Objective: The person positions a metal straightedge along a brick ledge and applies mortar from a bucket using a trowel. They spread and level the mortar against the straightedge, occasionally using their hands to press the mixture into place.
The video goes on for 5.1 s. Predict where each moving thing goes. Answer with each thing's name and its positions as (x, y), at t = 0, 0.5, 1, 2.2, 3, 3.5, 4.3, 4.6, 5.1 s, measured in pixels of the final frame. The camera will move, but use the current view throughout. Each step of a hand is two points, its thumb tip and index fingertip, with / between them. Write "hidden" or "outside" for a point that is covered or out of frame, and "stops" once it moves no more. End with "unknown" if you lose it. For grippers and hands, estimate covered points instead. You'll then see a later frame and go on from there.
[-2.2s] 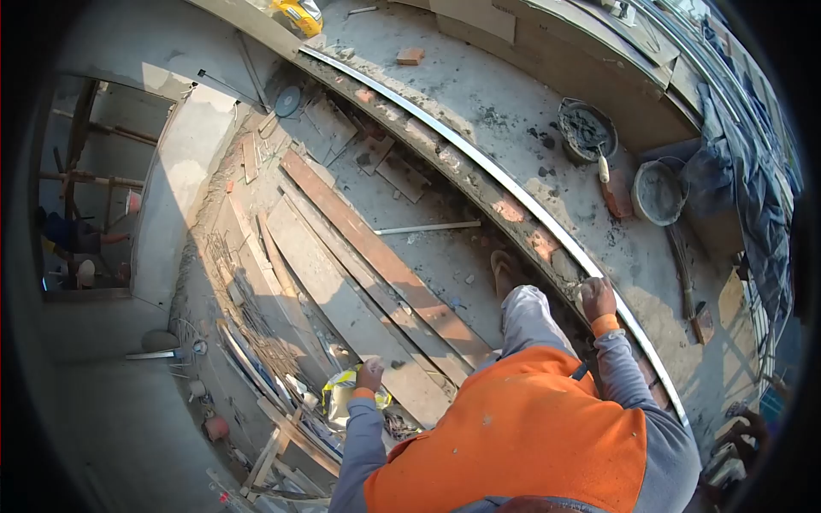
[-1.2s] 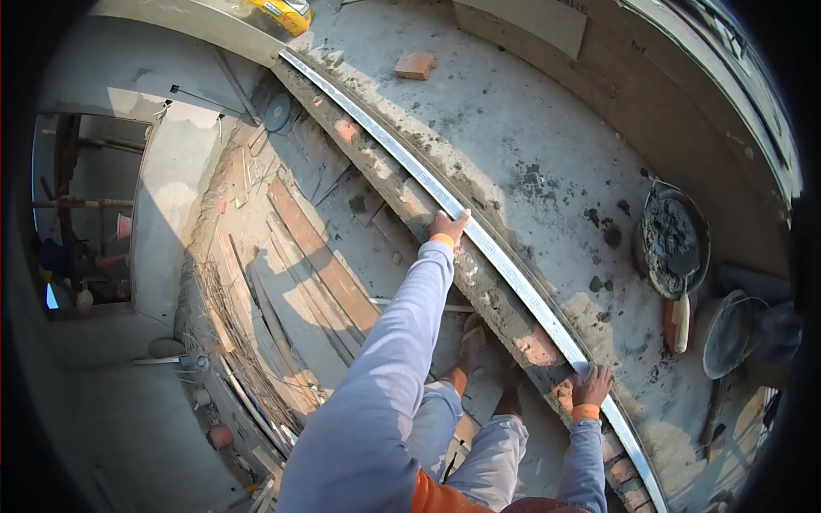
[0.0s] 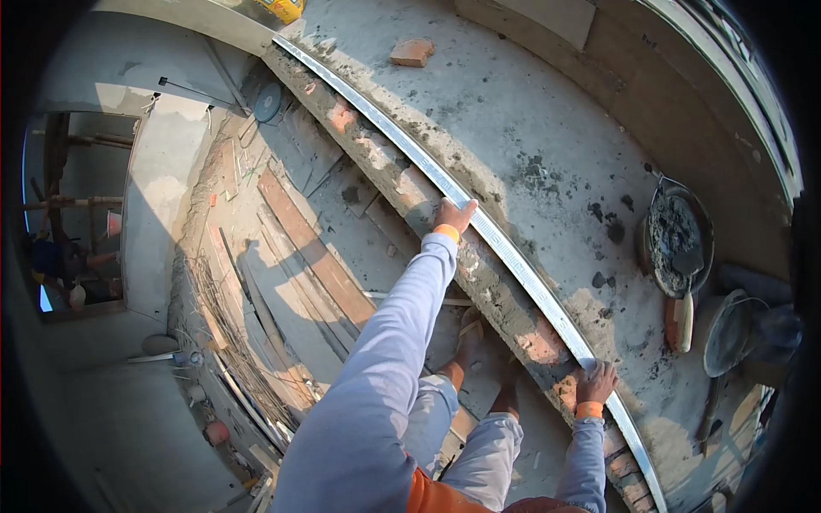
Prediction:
long metal straightedge: (529, 282) (564, 331) (575, 344) (582, 370) (594, 380) stops
right hand: (586, 373)/(598, 362) (589, 374)/(603, 366) (600, 391)/(613, 385) (636, 442)/(627, 454) (642, 440)/(625, 446) stops

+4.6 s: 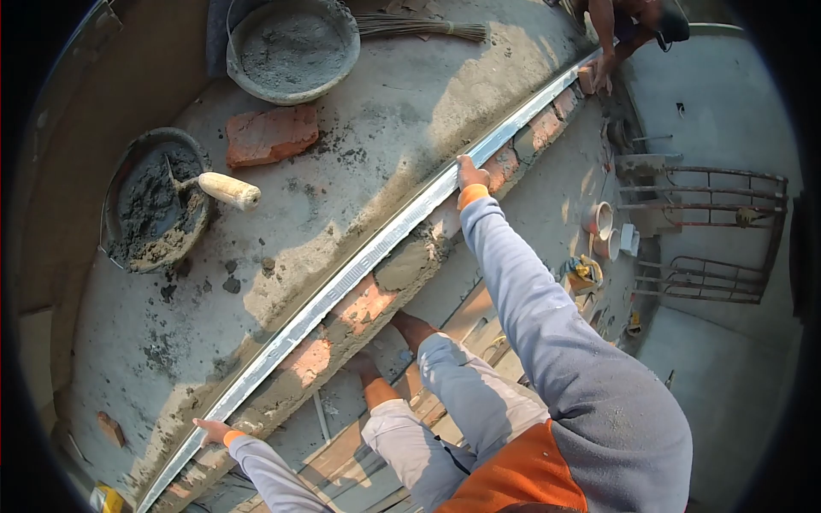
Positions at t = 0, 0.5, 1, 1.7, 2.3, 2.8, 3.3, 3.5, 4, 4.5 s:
long metal straightedge: (351, 272) (349, 275) (286, 340) (278, 346) (281, 342) (272, 352) (250, 379) (246, 386) stops
left hand: (191, 414)/(203, 449) (191, 416)/(203, 447) (191, 429)/(202, 447) stops
right hand: (460, 157)/(470, 174) (459, 155)/(468, 174) (458, 152)/(461, 162) (478, 147)/(476, 152) (478, 151)/(473, 156) (329, 304)/(336, 298) (318, 307)/(322, 301) stops

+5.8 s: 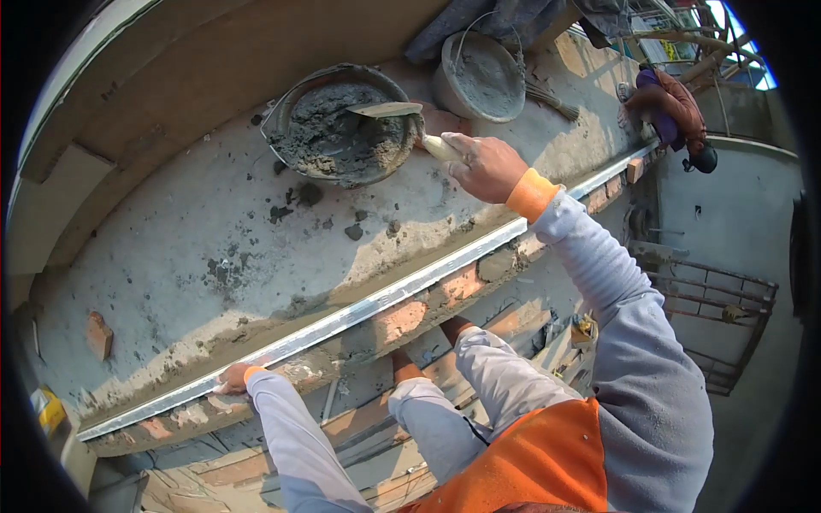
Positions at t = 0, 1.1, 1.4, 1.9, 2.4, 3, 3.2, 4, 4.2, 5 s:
long metal straightedge: (391, 294) (366, 307) (356, 313) (378, 301) (376, 303) (385, 298) (384, 299) (390, 298) (381, 299) (375, 302)
trowel with pale wooden handle: (413, 126) (377, 120) (441, 112) (392, 148) (393, 133) (523, 87) (500, 96) (508, 114) (404, 139) (364, 130)
left hand: (221, 374)/(217, 383) (217, 379)/(215, 386) (215, 380)/(214, 388) (219, 376)/(219, 385) (216, 379)/(216, 387) (245, 366)/(236, 376) (245, 366)/(233, 373) (231, 371)/(223, 378) (220, 383)/(219, 387) (215, 378)/(213, 388)
right hand: (451, 167)/(446, 141) (401, 145)/(389, 125) (444, 140)/(442, 140) (393, 187)/(399, 177) (432, 166)/(418, 141) (536, 121)/(545, 110) (504, 108)/(515, 107) (537, 143)/(531, 146) (441, 165)/(432, 151) (399, 157)/(386, 137)

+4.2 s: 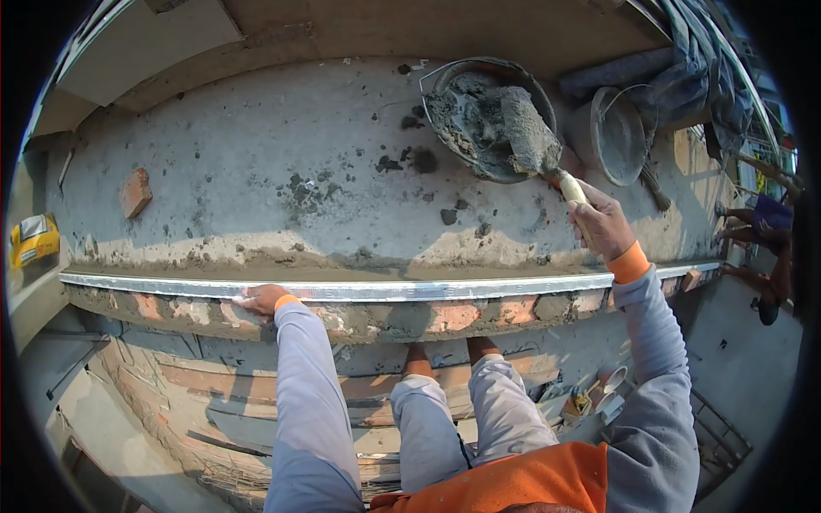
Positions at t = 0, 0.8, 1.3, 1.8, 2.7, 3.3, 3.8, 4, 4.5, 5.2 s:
long metal straightedge: (443, 290) (439, 290) (433, 291) (434, 290) (433, 291) (433, 290) (437, 290) (435, 290) (408, 292) (428, 292)
trowel with pale wooden handle: (546, 159) (509, 133) (514, 117) (505, 83) (530, 150) (502, 151) (531, 149) (520, 149) (525, 128) (524, 140)
right hand: (580, 199)/(572, 182) (542, 173)/(537, 150) (547, 149)/(541, 125) (538, 101)/(525, 81) (571, 195)/(564, 165) (517, 185)/(522, 192) (559, 183)/(561, 165) (549, 166)/(549, 155) (542, 129)/(543, 127) (538, 155)/(550, 155)

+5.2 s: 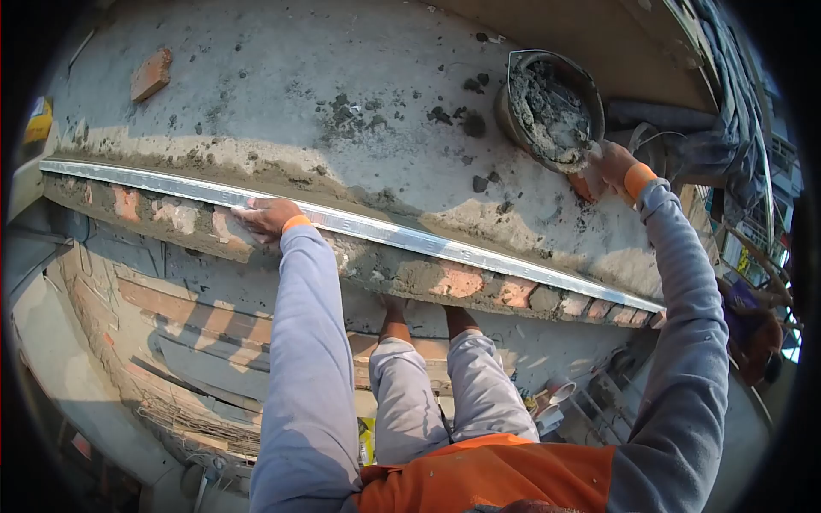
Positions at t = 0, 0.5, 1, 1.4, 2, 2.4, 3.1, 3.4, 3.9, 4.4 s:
long metal straightedge: (449, 250) (438, 247) (449, 249) (450, 250) (447, 249) (452, 250) (449, 249) (445, 249) (404, 243) (396, 239)
trowel with pale wooden handle: (582, 139) (578, 153) (583, 155) (560, 135) (589, 130) (566, 143) (575, 147) (588, 152) (411, 211) (396, 211)
right hand: (592, 155)/(599, 159) (583, 171)/(586, 173) (591, 174)/(598, 160) (586, 159)/(593, 159) (600, 160)/(601, 152) (591, 163)/(593, 165) (589, 166)/(586, 166) (604, 178)/(601, 176) (440, 250)/(439, 234) (439, 256)/(433, 239)

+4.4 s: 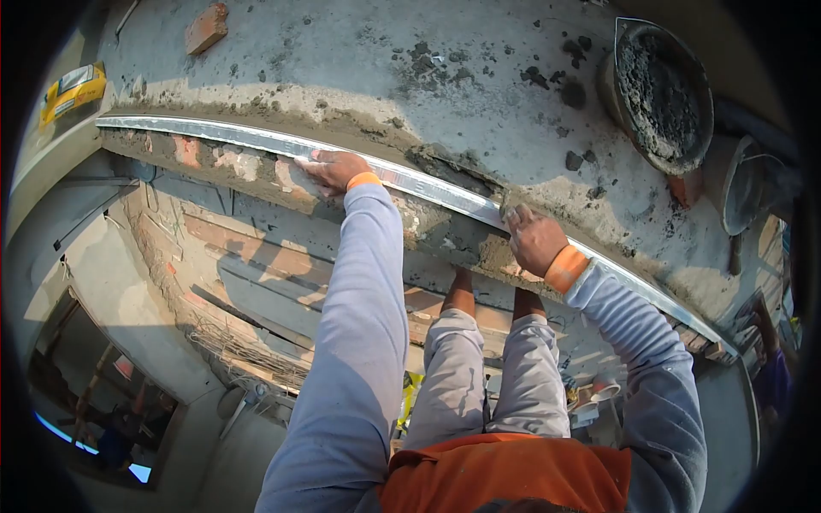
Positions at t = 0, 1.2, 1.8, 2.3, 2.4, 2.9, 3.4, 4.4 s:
long metal straightedge: (475, 206) (443, 195) (462, 202) (460, 201) (459, 200) (457, 201) (445, 200) (444, 199)
trowel with pale wooden handle: (477, 180) (440, 169) (467, 170) (445, 130) (424, 99) (414, 118) (379, 142) (374, 128)
right hand: (517, 238)/(514, 217) (488, 227)/(478, 190) (511, 213)/(500, 182) (501, 181)/(488, 158) (455, 170)/(452, 131) (459, 159)/(455, 128) (429, 138)/(422, 128) (424, 131)/(417, 119)

